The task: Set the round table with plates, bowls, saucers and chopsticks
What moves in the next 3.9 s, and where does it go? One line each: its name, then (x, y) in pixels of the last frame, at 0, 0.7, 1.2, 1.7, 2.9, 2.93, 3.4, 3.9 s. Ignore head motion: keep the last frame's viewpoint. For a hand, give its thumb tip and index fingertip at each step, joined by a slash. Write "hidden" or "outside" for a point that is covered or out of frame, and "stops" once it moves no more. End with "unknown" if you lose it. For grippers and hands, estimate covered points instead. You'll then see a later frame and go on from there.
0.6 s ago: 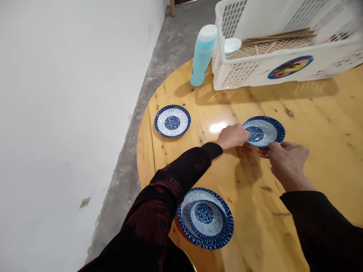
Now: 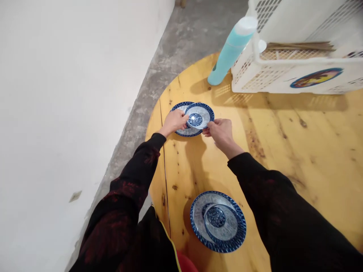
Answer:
blue patterned bowl: (199, 116) (189, 116) stops
left hand: (186, 117)/(185, 125) (178, 117)/(180, 121) (166, 114)/(165, 121) (168, 124)/(169, 126) unknown
right hand: (207, 127)/(205, 127) (196, 126)/(198, 126) (204, 124)/(203, 129) (222, 154)/(224, 154) (264, 250)/(266, 247) (266, 256)/(268, 252) outside outside

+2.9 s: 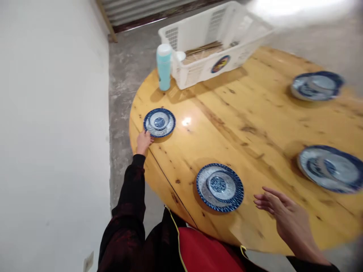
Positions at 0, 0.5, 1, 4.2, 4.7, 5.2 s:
right hand: (260, 192)/(262, 190) (342, 268)/(324, 253) outside (313, 4)/(299, 17) outside outside/(211, 7)

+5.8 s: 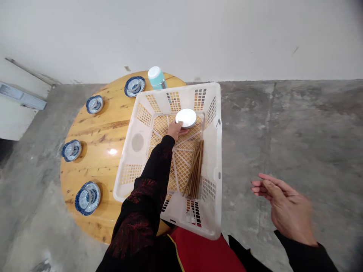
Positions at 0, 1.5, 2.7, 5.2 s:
stack of white saucers: (185, 119) (155, 130) (114, 146) (115, 137)
right hand: (260, 181)/(260, 177) (161, 136)/(157, 134) (116, 150)/(115, 147) unknown

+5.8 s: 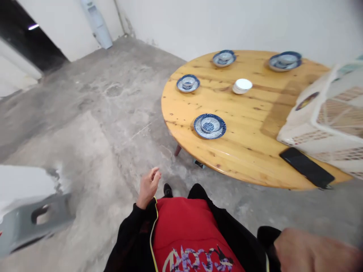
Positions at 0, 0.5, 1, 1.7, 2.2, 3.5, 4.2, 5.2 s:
small white saucer: hidden hidden hidden hidden (246, 80) (237, 141) stops
left hand: (160, 172)/(161, 170) (170, 135)/(170, 137) (183, 108)/(182, 114) (187, 95)/(187, 100) (214, 87)/(213, 91) (204, 103)/(202, 108) (201, 107)/(198, 111) (199, 108)/(196, 112)

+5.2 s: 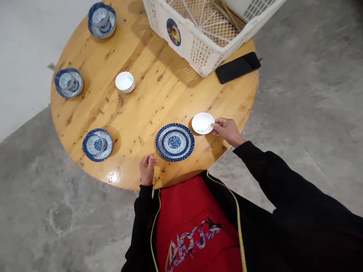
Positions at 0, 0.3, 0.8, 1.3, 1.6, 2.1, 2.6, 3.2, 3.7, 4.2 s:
small white saucer: hidden hidden hidden hidden (123, 86) hidden hidden (125, 157) stops
left hand: (153, 155)/(155, 156) (154, 155)/(156, 156) (153, 159)/(154, 160) (141, 160)/(144, 161) (128, 164)/(133, 165) (119, 166)/(124, 165) (119, 165)/(122, 164) (118, 173)/(121, 172) (117, 180)/(120, 179) (117, 183)/(120, 182)
right hand: (209, 126)/(211, 127) (209, 127)/(210, 128) (222, 116)/(221, 118) (156, 96)/(158, 100) (135, 90)/(138, 92) unknown

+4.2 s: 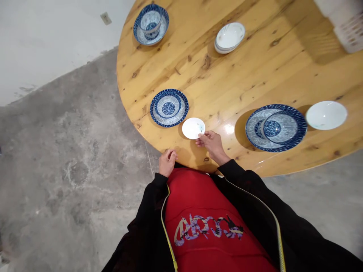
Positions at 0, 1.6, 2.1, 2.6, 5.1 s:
left hand: (174, 152)/(177, 153) (130, 162)/(133, 160) (105, 145)/(109, 145) (110, 135)/(114, 137) (148, 72)/(148, 77)
right hand: (195, 133)/(202, 135) (201, 148)/(202, 151) unknown

